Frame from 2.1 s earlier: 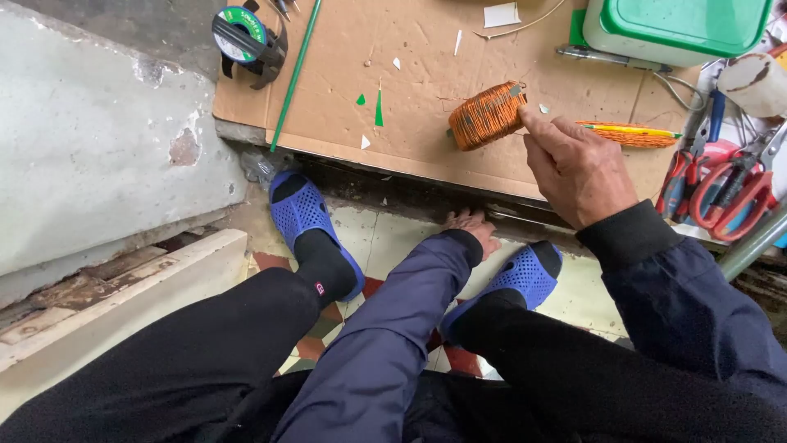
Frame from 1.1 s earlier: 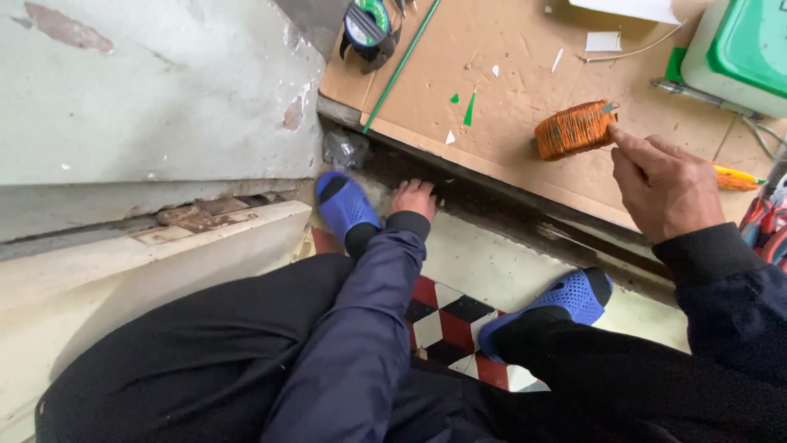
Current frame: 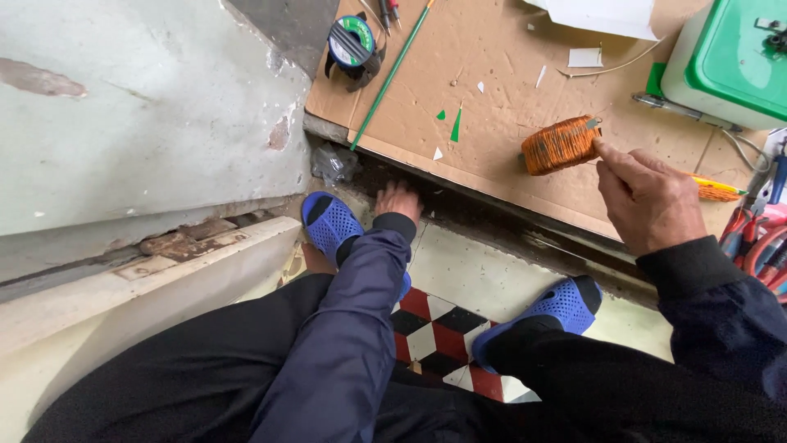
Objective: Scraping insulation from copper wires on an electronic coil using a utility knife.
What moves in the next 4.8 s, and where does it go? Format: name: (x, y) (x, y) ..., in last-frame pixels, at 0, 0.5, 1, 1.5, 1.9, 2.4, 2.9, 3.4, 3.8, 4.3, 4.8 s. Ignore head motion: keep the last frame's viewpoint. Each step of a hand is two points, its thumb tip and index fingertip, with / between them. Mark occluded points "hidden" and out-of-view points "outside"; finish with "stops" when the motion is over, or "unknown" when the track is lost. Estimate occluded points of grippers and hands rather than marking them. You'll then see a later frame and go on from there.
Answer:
copper-wound toroidal coil: (559, 145) (556, 150) (574, 148) (584, 145) (577, 137) (572, 143) (553, 148) (566, 144) (546, 152) stops
thin pointed metal blade: hidden (502, 207) (564, 133) (575, 127) (584, 130) (565, 154) (641, 131) (639, 141) (647, 139) (630, 149) (624, 143)
left hand: (416, 204)/(411, 198) (511, 203)/(499, 181) (549, 153)/(540, 142) (569, 145)/(552, 148) (566, 153)/(556, 150) (562, 141)/(556, 147) (558, 143)/(546, 122) (564, 138)/(557, 119) (551, 152)/(536, 139) (551, 147)/(543, 140) (557, 150)/(542, 144)
right hand: (607, 166)/(598, 145) (593, 172)/(584, 152) (599, 171)/(590, 150) (590, 172)/(609, 127) (588, 161)/(585, 144) (582, 154)/(590, 158) (616, 156)/(612, 160) (611, 163)/(603, 168) (616, 162)/(602, 168) (603, 171)/(592, 175) (599, 171)/(586, 174)

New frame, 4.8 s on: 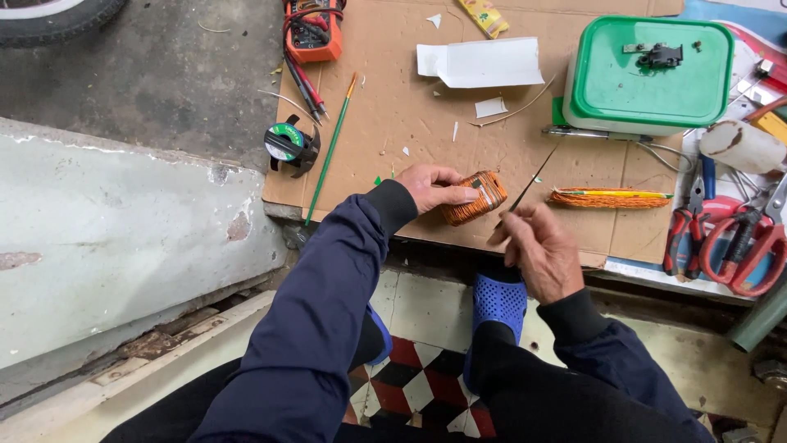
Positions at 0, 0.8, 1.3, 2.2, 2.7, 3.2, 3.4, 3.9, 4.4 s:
thin pointed metal blade: (529, 185) (521, 164) (519, 166) (531, 159) (526, 159) (526, 161) (522, 162) (519, 159) (506, 167)
right hand: (511, 215)/(504, 217) (517, 164)/(516, 167) (508, 170)/(507, 173) (489, 182)/(491, 192) (488, 183)/(489, 191) (490, 181)/(491, 184) (490, 181)/(490, 187) (488, 178)/(491, 185) (545, 187)/(530, 182)

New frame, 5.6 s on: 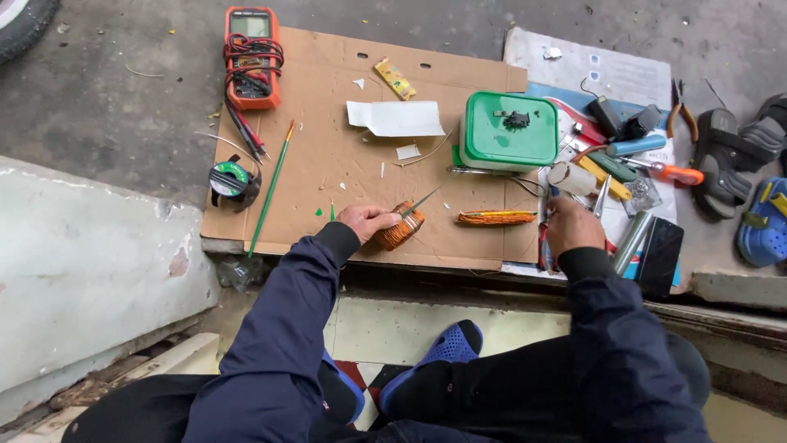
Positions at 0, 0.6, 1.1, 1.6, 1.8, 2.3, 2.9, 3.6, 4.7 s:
thin pointed metal blade: (419, 203) (422, 198) (430, 196) (430, 194) (428, 191) (432, 187) (430, 186) (435, 185) (444, 199)
yellow shuttle wound with copper wire: (497, 218) (497, 218) (492, 217) (726, 178) outside outside (669, 287) (660, 381) (556, 225)
left hand: (403, 221)/(396, 219) (406, 218)/(399, 217) (409, 217)/(402, 217) (405, 209)/(399, 217) (401, 208)/(396, 215) (405, 205)/(398, 205) (400, 205)/(397, 213) (405, 206)/(402, 212) (413, 219)/(405, 225)
right hand: (557, 216)/(547, 207) (520, 224)/(509, 199) (503, 233)/(504, 214) (684, 200)/(714, 187) (762, 205)/outside (736, 227)/(785, 222) (692, 290)/(674, 273) (684, 383)/(646, 372) (561, 214)/(576, 194)

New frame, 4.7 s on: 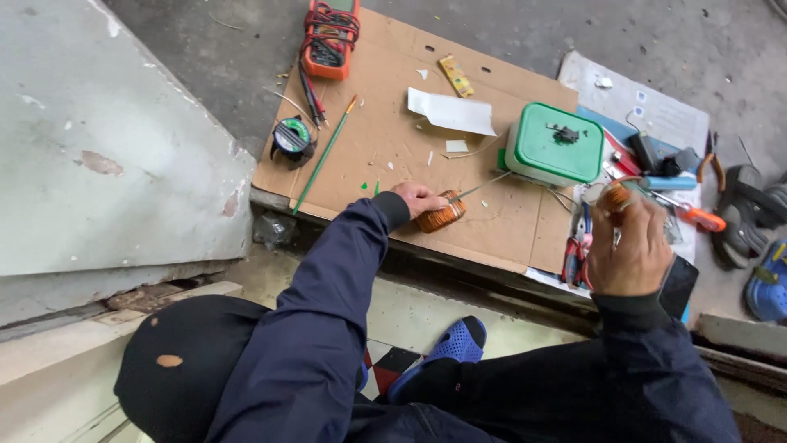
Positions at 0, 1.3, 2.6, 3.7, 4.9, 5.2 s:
thin pointed metal blade: (475, 190) hidden (459, 192) (459, 194) (464, 190) (465, 186)
yellow shuttle wound with copper wire: (614, 199) (420, 166) (435, 223) (510, 225) stops
left hand: (443, 203)/(432, 209) (448, 206)/(427, 201) (443, 199)/(423, 184) (443, 203)/(431, 195) (445, 200)/(433, 191) (446, 198)/(434, 186)
right hand: (599, 206)/(619, 188) (417, 178)/(420, 129) (434, 232)/(435, 218) (447, 216)/(449, 216) (461, 201)/(463, 204) (461, 202)/(463, 206)

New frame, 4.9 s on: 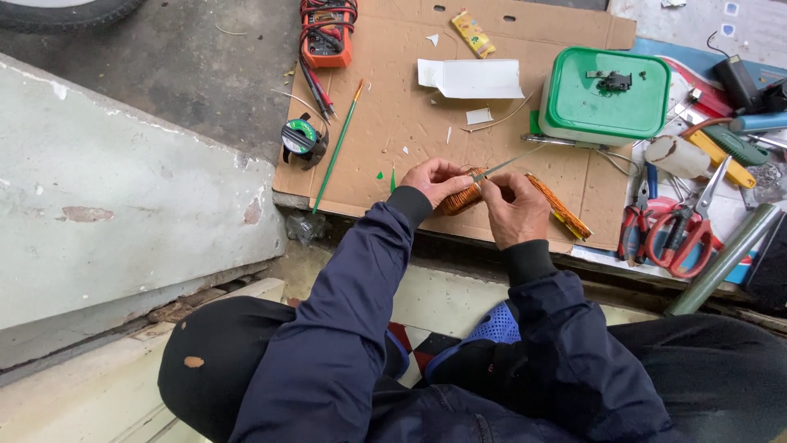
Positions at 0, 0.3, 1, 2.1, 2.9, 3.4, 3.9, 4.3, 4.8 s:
thin pointed metal blade: (497, 169) (497, 164) (496, 164) (491, 164) (496, 177) (507, 177) (501, 172) (504, 171) (514, 170)
left hand: (473, 182)/(463, 173) (474, 181)/(463, 167) (469, 179)/(461, 168) (467, 179)/(460, 166) (468, 183)/(460, 171) (470, 204)/(465, 170) stops
right hand: (486, 185)/(489, 187) (485, 186)/(487, 191) (490, 210)/(491, 210) (491, 194)/(491, 194) (479, 201)/(477, 209) (484, 203)/(481, 209) (478, 207)/(472, 209) (478, 210)/(471, 215) (478, 182)/(472, 189)

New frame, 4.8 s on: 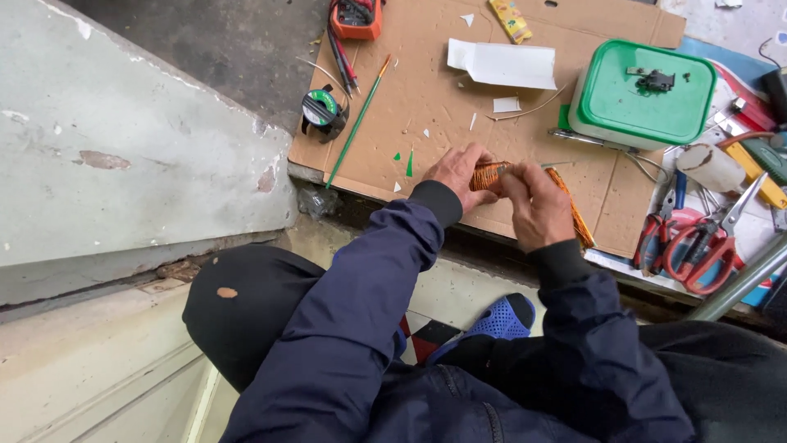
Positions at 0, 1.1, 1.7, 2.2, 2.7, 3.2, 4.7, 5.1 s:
thin pointed metal blade: (541, 166) hidden hidden hidden hidden hidden (522, 159) (500, 167)
left hand: (494, 201)/(487, 162) (495, 199)/(488, 163) (495, 192)/(492, 162) (498, 180)/(484, 165) (498, 180)/(483, 167) (498, 181)/(484, 167) (501, 203)/(482, 163) (500, 204)/(482, 164)
right hand: (508, 173)/(500, 180) (497, 151)/(502, 152) (494, 151)/(497, 155) (495, 148)/(494, 155) (499, 146)/(496, 153) (495, 149)/(493, 155) (518, 175)/(513, 183) (513, 162)/(507, 170)

